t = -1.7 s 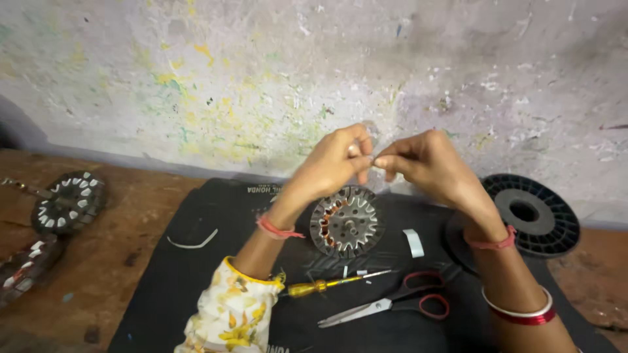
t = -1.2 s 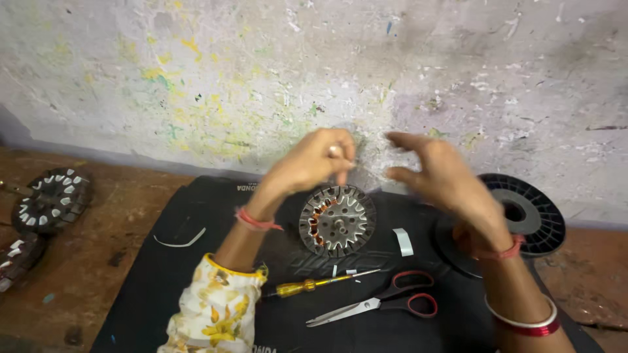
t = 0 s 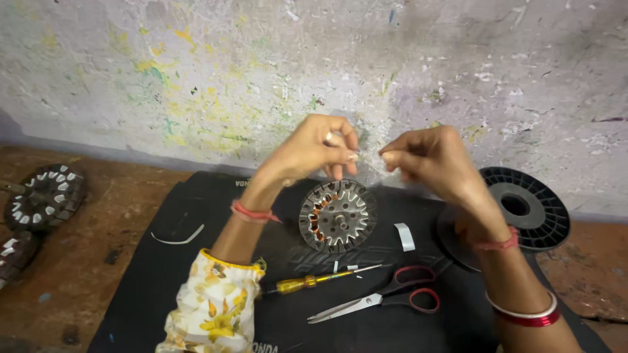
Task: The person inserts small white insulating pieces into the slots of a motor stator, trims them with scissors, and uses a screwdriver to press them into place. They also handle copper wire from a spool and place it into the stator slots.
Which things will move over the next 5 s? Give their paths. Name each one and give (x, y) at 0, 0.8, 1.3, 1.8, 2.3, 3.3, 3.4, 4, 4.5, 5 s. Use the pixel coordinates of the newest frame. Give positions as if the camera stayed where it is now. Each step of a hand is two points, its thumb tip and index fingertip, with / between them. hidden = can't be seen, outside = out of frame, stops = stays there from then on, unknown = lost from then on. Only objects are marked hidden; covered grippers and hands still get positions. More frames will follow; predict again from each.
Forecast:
thin copper wire strand: (369, 153) (359, 164) (364, 165) (357, 166) (349, 168) (342, 178) (343, 180) (342, 181) (340, 184) (345, 171)
left hand: (351, 155)/(353, 150) (342, 156)/(342, 149) (354, 162)/(361, 158) (328, 164)/(329, 166) (341, 166)/(343, 165) (332, 173)/(331, 177) (332, 173)/(332, 177) (332, 175)/(332, 177) (329, 180)/(332, 181) (327, 167)/(327, 171)
right hand: (386, 156)/(385, 156) (402, 177)/(402, 133) (371, 171)/(368, 166) (389, 173)/(389, 168) (362, 180)/(357, 170) (357, 189)/(354, 183) (355, 192)/(351, 186) (352, 195)/(350, 189) (351, 195)/(348, 189) (361, 173)/(363, 167)

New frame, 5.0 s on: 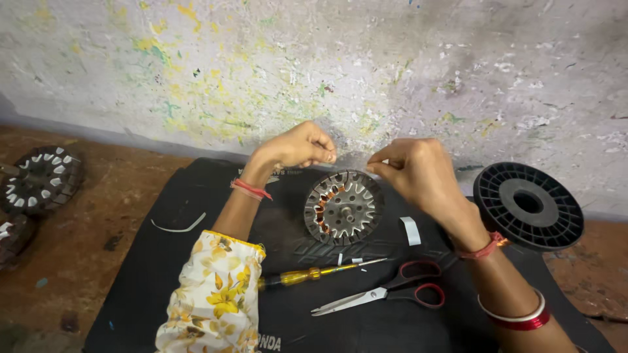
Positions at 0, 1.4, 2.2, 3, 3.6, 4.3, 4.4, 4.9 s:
thin copper wire strand: (351, 163) (349, 179) (349, 189) (357, 188) (360, 187) (370, 182) (362, 182) (361, 160)
left hand: (332, 158)/(332, 162) (334, 169)/(333, 170) (328, 174)/(332, 179) (347, 172)/(341, 165) (336, 184)/(341, 179) (334, 190)/(327, 153) (346, 201)/(342, 178) (328, 183)/(329, 173)
right hand: (370, 166)/(372, 159) (365, 191)/(359, 188) (368, 208)/(364, 202) (369, 199)/(368, 192) (374, 191)/(370, 184) (382, 182)/(376, 182) (373, 185)/(366, 180) (370, 158)/(368, 154)

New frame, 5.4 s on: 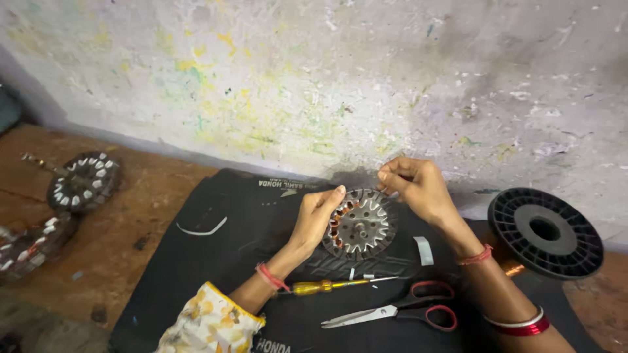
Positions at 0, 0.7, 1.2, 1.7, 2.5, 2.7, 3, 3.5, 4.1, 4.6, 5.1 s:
thin copper wire strand: (375, 181) (418, 150) (400, 165) (375, 189) (373, 194) (374, 194) (371, 204) (374, 213) (361, 205) (372, 213) (373, 210)
left hand: (343, 187)/(338, 211) (345, 196)/(355, 202) (347, 203)/(354, 205) (340, 183)/(354, 189) (361, 202)/(366, 202) (357, 197)/(365, 192) (356, 193)/(363, 194) (346, 201)/(354, 200) (347, 194)/(354, 197) (338, 203)/(342, 205) (359, 207)/(365, 176)
right hand: (383, 176)/(382, 179) (428, 143)/(428, 142) (407, 163)/(412, 160) (386, 191)/(384, 187) (386, 196)/(384, 190) (385, 197)/(382, 190) (388, 217)/(376, 205) (389, 223)/(382, 216) (372, 215)/(367, 208) (385, 220)/(377, 213) (384, 213)/(378, 206)

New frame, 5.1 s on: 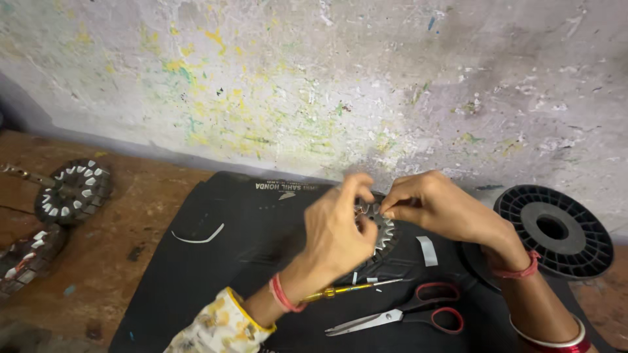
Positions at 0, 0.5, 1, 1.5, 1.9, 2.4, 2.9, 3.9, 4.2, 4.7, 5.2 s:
thin copper wire strand: (379, 214) (379, 209) (367, 189) (367, 187) (357, 186) (364, 185) (355, 185) (370, 185) hidden hidden hidden
left hand: (364, 212)/(369, 179) (374, 213)/(366, 171) (372, 214)/(367, 173) (369, 214)/(369, 175) (373, 208)/(358, 178) (362, 184)/(364, 176) (350, 172)/(363, 194) (355, 186)/(362, 200) stops
right hand: (390, 217)/(383, 210) (388, 209)/(382, 200) (368, 180)/(367, 178) (368, 180)/(365, 176) (364, 184)/(363, 181) (366, 181)/(362, 179) (362, 184)/(360, 184) (381, 182)/(376, 175) (385, 208)/(378, 202) (378, 208)/(377, 199) (378, 207)/(381, 188)

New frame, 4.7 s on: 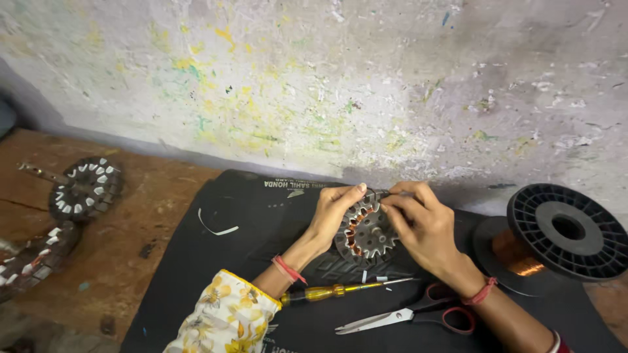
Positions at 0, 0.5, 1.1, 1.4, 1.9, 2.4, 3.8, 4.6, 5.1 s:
thin copper wire strand: hidden hidden hidden hidden hidden hidden (390, 203) (387, 229) (387, 231)
left hand: (363, 188)/(370, 203) (365, 187)/(369, 200) (365, 189)/(373, 194) (366, 191)/(372, 196) (366, 193)/(374, 197) (364, 195)/(372, 199) (360, 191)/(367, 198) (362, 204)/(371, 197) (360, 208)/(371, 199)
right hand: (387, 208)/(386, 199) (387, 207)/(389, 188) (386, 222)/(377, 188) (388, 223)/(382, 187) (382, 216)/(386, 201) (383, 211)/(384, 204) (400, 203)/(400, 197) (400, 242)/(391, 234) (402, 241)/(390, 231)

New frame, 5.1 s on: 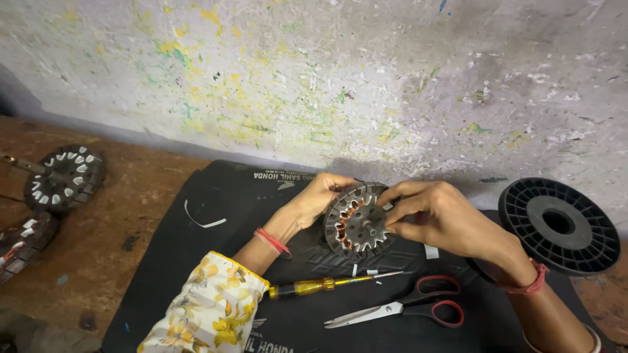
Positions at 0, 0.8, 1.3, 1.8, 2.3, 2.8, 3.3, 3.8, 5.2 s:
thin copper wire strand: (380, 223) (378, 225) (376, 229) (376, 231) (381, 232) (385, 232) (376, 240) (375, 242) (379, 244)
left hand: (353, 200)/(364, 191) (346, 207)/(356, 201) (347, 201)/(359, 197) (343, 188)/(358, 189) (368, 201)/(362, 199) (372, 204)/(366, 197) (376, 206)/(366, 199) (343, 193)/(341, 174) (359, 220)/(367, 207)
right hand: (395, 232)/(383, 222) (392, 235)/(380, 226) (389, 239)/(379, 233) (388, 239)/(378, 235) (394, 241)/(382, 232) (399, 245)/(387, 232) (390, 251)/(378, 239) stops

